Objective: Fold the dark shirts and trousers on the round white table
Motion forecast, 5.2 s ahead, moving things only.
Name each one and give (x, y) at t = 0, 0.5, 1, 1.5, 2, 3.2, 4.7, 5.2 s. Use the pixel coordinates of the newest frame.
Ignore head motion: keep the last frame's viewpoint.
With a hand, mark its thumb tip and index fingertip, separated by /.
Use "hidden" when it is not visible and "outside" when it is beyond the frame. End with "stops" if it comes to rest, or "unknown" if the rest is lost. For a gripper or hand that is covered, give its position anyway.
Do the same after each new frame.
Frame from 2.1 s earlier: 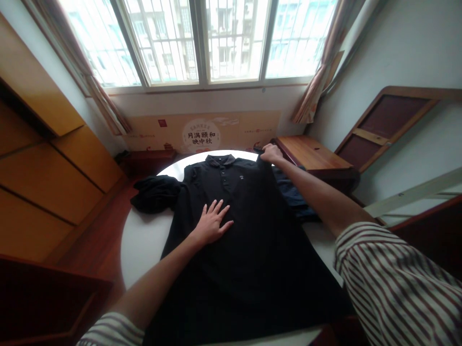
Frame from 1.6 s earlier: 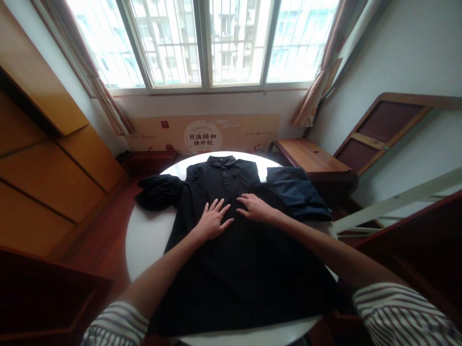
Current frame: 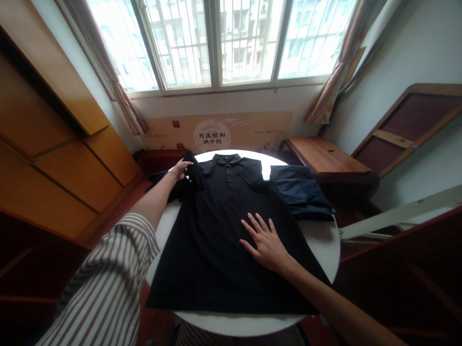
left hand: (196, 166)/(192, 160) (206, 176)/(208, 162) (204, 191)/(206, 183) (185, 224)/(177, 228) (169, 233)/(159, 242) (191, 168)/(188, 164) (124, 297)/(130, 300) (138, 267)/(144, 263)

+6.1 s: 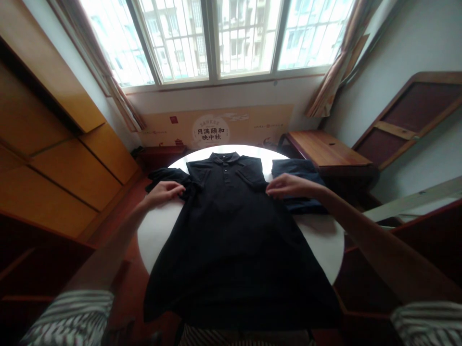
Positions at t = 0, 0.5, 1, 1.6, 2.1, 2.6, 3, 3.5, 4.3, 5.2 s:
left hand: (184, 189)/(182, 192) (195, 165)/(190, 164) (193, 158)/(191, 156) (201, 275)/(212, 262) (169, 279)/(186, 281) (181, 276)/(174, 275) (209, 160)/(209, 161) unknown
right hand: (269, 191)/(267, 195) (252, 163)/(258, 161) (255, 150)/(255, 146) (276, 275)/(264, 257) (317, 278)/(291, 273) unknown

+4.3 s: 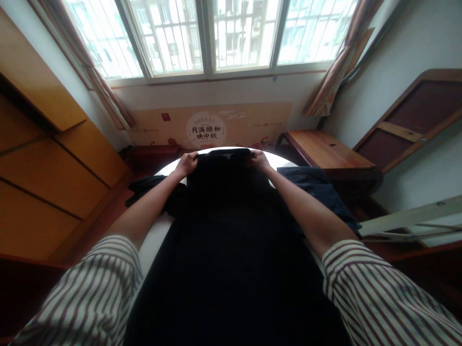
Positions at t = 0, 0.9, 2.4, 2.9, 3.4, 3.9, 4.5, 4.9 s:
black polo shirt: (226, 235) (228, 237) (232, 243) (233, 248) (231, 254) (230, 240) stops
left hand: (199, 160)/(202, 159) (210, 169)/(207, 165) (142, 309)/(140, 300) (134, 325)/outside (177, 175)/(179, 177) (184, 170)/(182, 173) (178, 171)/(176, 173) unknown
right hand: (244, 159)/(244, 159) (224, 181)/(226, 172) outside/(335, 341) outside (202, 243)/(190, 238) (191, 243)/(186, 229) stops

